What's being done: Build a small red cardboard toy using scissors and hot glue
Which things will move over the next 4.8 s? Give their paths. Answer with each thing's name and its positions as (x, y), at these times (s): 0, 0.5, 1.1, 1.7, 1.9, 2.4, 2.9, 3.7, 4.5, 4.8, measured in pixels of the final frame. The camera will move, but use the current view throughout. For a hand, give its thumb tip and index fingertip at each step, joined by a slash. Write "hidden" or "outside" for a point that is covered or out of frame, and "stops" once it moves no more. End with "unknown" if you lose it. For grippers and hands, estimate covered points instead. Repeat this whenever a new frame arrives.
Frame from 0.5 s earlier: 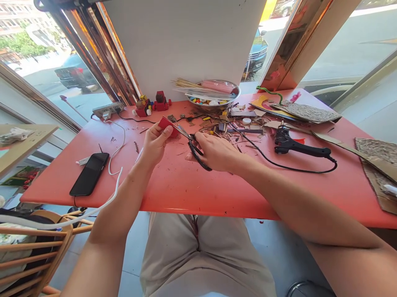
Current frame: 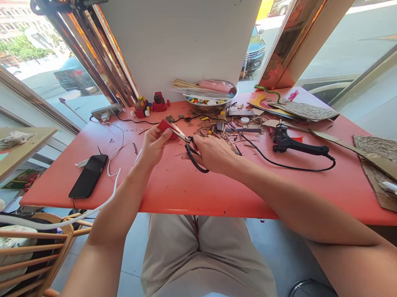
black-handled scissors: (189, 144) (190, 146) (190, 145) (191, 147) (191, 146) (191, 148) (206, 137) (202, 151) (203, 157) (203, 157)
larger red cardboard piece with brown back: (165, 128) (167, 129) (172, 134) (177, 138) (177, 138) (178, 140) (178, 139) (184, 138) (171, 130) (182, 138)
smaller red cardboard rectangle: (164, 128) (165, 129) (172, 134) (177, 138) (177, 137) (178, 141) (177, 139) (184, 138) (187, 158) (188, 168)
left hand: (173, 129)/(172, 129) (175, 129)/(171, 132) (181, 133)/(177, 135) (187, 137)/(181, 142) (186, 136)/(181, 144) (191, 139)/(181, 148) (189, 137)/(180, 143) (192, 141)/(189, 134) (174, 126)/(164, 128) (189, 137)/(179, 133)
right hand: (179, 153)/(192, 148) (182, 152)/(190, 151) (179, 152)/(191, 148) (179, 151)/(191, 150) (178, 152)/(189, 151) (178, 153)/(188, 153) (189, 137)/(201, 146) (191, 138)/(188, 144) (186, 155)/(192, 160) (185, 138)/(182, 135)

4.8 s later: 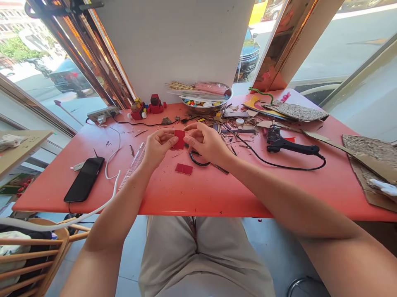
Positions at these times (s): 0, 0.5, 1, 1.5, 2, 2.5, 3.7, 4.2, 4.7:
larger red cardboard piece with brown back: (179, 139) (182, 141) (183, 141) (182, 144) (184, 141) (183, 143) (185, 144) (186, 145) (184, 142)
left hand: (184, 138)/(175, 134) (188, 141)/(176, 139) (188, 142)/(181, 140) (186, 142)/(187, 131) (185, 143)/(182, 138) (182, 143)/(179, 139) stops
right hand: (181, 140)/(178, 136) (182, 136)/(188, 139) (184, 143)/(186, 141) (176, 146)/(183, 141) (184, 143)/(187, 141) (186, 143)/(186, 141) (187, 143)/(188, 138) (187, 141)/(195, 137) (183, 144)/(185, 136)

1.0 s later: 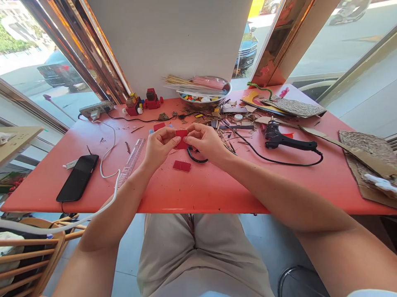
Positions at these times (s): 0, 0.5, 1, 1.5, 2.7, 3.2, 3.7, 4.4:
left hand: (186, 139)/(179, 136) (184, 138)/(184, 127) (183, 139)/(179, 134) (180, 139)/(177, 136) (181, 138)/(174, 139) (185, 137)/(177, 134) stops
right hand: (181, 139)/(184, 137) (174, 142)/(180, 137) (181, 139)/(185, 137) (184, 139)/(183, 137) (185, 139)/(186, 134) (185, 138)/(193, 133) (181, 140)/(182, 132) (181, 140)/(185, 137)

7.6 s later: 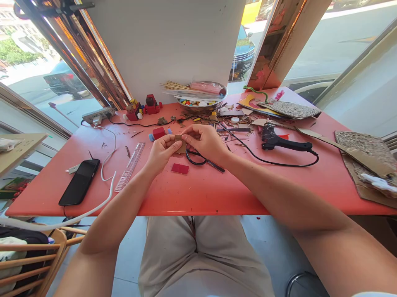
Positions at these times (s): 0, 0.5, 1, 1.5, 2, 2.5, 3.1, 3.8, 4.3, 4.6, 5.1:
left hand: (189, 143)/(180, 142) (183, 142)/(180, 142) (179, 141)/(174, 139) (178, 140)/(173, 139) (183, 140)/(175, 140) (187, 140)/(177, 143) (186, 140)/(179, 143) (187, 141)/(179, 145) (179, 134)/(179, 143) (184, 141)/(181, 147) (185, 142)/(179, 145)

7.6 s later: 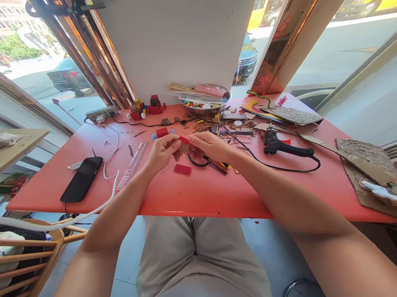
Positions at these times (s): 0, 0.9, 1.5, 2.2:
larger red cardboard piece with brown back: (183, 144) (182, 151) (180, 152) (181, 155)
left hand: (190, 139)/(181, 148) (192, 149)/(179, 158) (188, 142)/(175, 155) (196, 148)/(182, 152)
right hand: (181, 134)/(187, 155) (185, 151)/(197, 158) (179, 149)/(195, 157) (183, 141)/(191, 157)

